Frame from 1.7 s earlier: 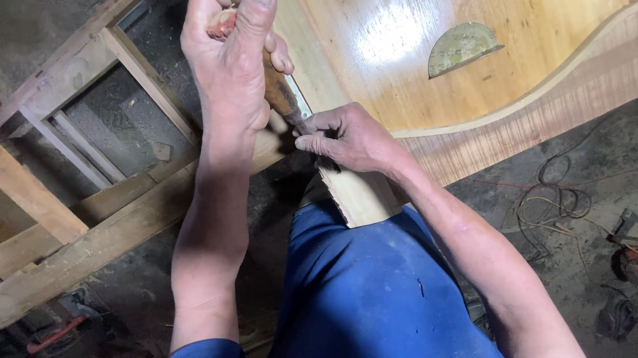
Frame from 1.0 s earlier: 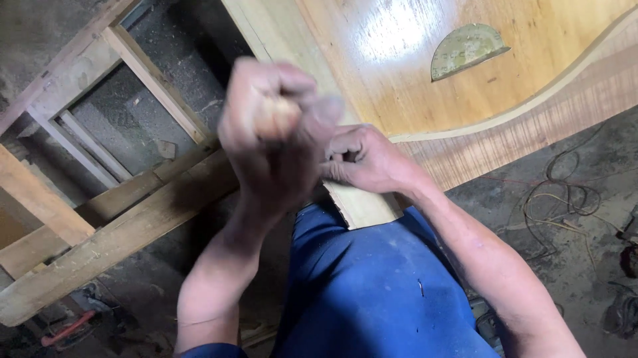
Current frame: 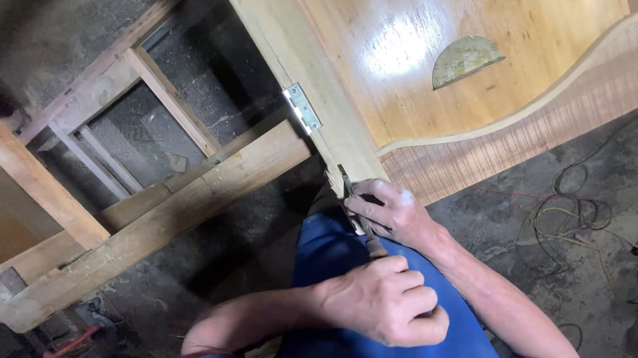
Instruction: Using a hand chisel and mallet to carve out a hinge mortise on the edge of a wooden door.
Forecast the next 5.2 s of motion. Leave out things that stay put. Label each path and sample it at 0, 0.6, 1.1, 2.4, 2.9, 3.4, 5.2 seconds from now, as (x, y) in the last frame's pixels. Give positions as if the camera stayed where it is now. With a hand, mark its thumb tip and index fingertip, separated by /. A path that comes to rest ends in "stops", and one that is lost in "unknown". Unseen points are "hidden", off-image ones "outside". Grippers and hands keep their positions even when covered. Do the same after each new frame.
wood-handled chisel: (376, 249) (374, 251) (374, 249) (380, 246) (372, 239) (354, 232) (323, 260)
left hand: (429, 301)/(428, 314) (416, 294)/(415, 309) (412, 287)/(412, 302) (428, 286)/(411, 263) (407, 272)/(399, 254) (380, 267)/(382, 251) (318, 297)/(326, 271)
right hand: (356, 209)/(348, 200) (354, 207)/(347, 196) (363, 220)/(353, 202) (355, 225)/(355, 207) (370, 217)/(353, 203) (373, 242)/(346, 200) (301, 243)/(327, 245)

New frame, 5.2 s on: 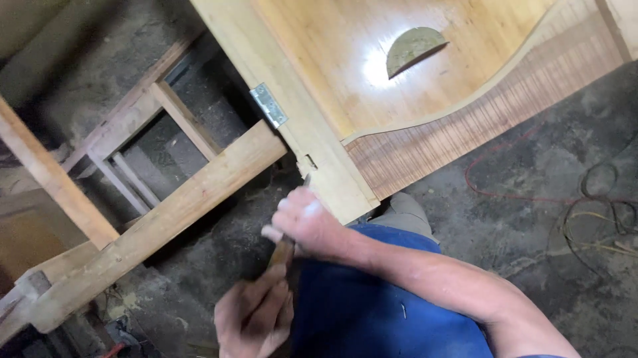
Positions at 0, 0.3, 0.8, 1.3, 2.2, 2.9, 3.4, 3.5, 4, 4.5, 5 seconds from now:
wood-handled chisel: (286, 243) (290, 242) (281, 224) (261, 221) (258, 221) (241, 189) (262, 206) (269, 210) (268, 218) (270, 228) (280, 206)
left hand: (282, 279)/(292, 255) (293, 287)/(289, 283) (279, 265)/(274, 254) (245, 259)/(238, 259) (240, 259)/(234, 261) (202, 191)/(205, 208) (237, 219)/(231, 245) (251, 234)/(245, 250) (255, 252)/(251, 251) (270, 268)/(264, 264) (275, 241)/(281, 235)
right hand: (262, 223)/(289, 227) (267, 221)/(295, 226) (267, 205)/(285, 213) (251, 204)/(267, 212) (252, 210)/(261, 212) (248, 182)/(254, 193) (252, 185)/(269, 198) (259, 190)/(276, 204) (253, 205)/(271, 215) (254, 196)/(280, 218) (260, 189)/(284, 206)

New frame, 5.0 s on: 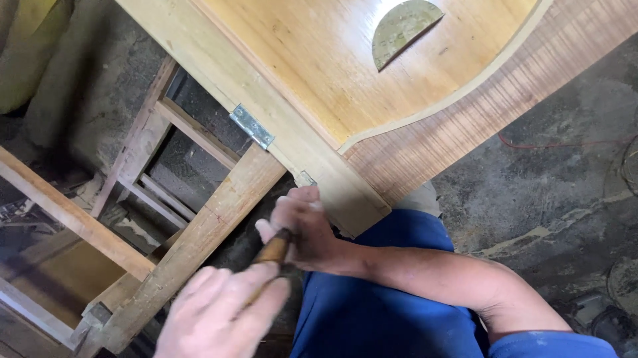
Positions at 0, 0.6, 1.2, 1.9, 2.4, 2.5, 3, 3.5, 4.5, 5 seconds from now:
wood-handled chisel: (279, 242) (266, 216) (243, 237) (229, 131) (210, 185) (203, 205) (198, 250) (197, 266) (218, 277) (232, 280)
left hand: (276, 289)/(281, 281) (239, 215)/(237, 218) (213, 284)/(195, 270) (169, 58)/(170, 43) (111, 143)/(99, 124) (103, 182)/(88, 168) (115, 248)/(108, 234) (128, 262)/(122, 247) (159, 276)/(147, 258) (177, 271)/(166, 255)
right hand: (258, 222)/(286, 234) (252, 199)/(269, 208) (217, 232)/(225, 225) (305, 132)/(302, 113) (313, 180)/(310, 165) (310, 182)/(310, 168) (297, 152)/(302, 148) (308, 185)/(311, 174) (327, 177)/(330, 174) (336, 180)/(335, 174)

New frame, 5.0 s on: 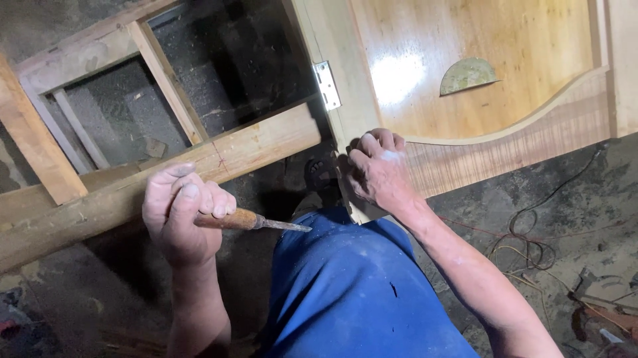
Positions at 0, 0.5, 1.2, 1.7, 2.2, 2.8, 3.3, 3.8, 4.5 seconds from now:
wood-handled chisel: (249, 221) (244, 221) (296, 169) (329, 144) (372, 249) (366, 228) (376, 227) (371, 228) (365, 229)
left hand: (192, 190)/(188, 167) (183, 192)/(179, 171) (214, 142)/(213, 135) (334, 101)/(334, 88) (419, 326)/(421, 331) (406, 292)/(418, 293) (422, 281)/(431, 285) (399, 262)/(389, 241) (386, 271)/(381, 251)
right hand: (354, 171)/(359, 166) (361, 164)/(357, 157) (366, 153)/(355, 132) (335, 154)/(319, 143) (361, 239)/(348, 227) (350, 219)/(342, 204) (360, 215)/(349, 197) (365, 216)/(353, 195) (363, 220)/(352, 202)

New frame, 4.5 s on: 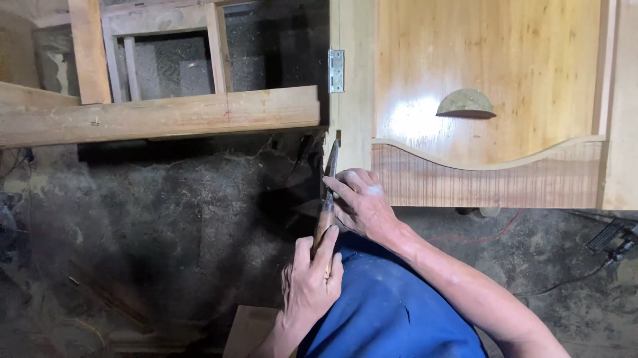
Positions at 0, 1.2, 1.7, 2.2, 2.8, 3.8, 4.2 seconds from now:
wood-handled chisel: (328, 207) (320, 179) (333, 82) (336, 78) (347, 75) (349, 59) (350, 57)
left hand: (334, 254)/(334, 229) (339, 168)/(330, 146) (354, 25)/(345, 44) (375, 17)/(347, 51) (397, 12)/(388, 29) outside/(372, 20) outside
right hand: (331, 201)/(325, 179) (325, 156)/(325, 151) (313, 115)/(320, 127) (319, 98)/(319, 80) (316, 96)/(314, 85) (327, 63)/(339, 71) (321, 69)/(339, 86)

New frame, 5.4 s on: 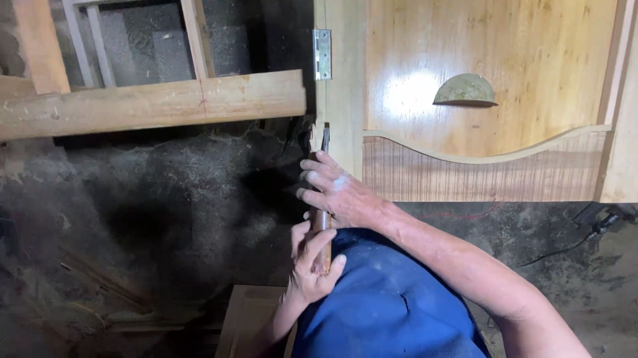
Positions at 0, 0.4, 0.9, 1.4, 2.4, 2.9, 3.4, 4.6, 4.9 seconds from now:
wood-handled chisel: (322, 207) (319, 217) (318, 207) (307, 204) (307, 61) (310, 65) (315, 101) (310, 186) (305, 204)
left hand: (343, 260)/(333, 234) (337, 267)/(334, 247) (322, 257)/(337, 240) (307, 253)/(326, 239) (344, 3)/outside outside (339, 27)/(324, 24) (315, 256)/(320, 251) (316, 263)/(320, 265)
right hand: (304, 211)/(300, 194) (297, 220)/(311, 214) (298, 212)/(313, 210) (288, 214)/(299, 204) (289, 145)/(297, 142) (313, 127)/(320, 128) (327, 131)/(333, 133) (291, 204)/(308, 199) (271, 213)/(297, 213)

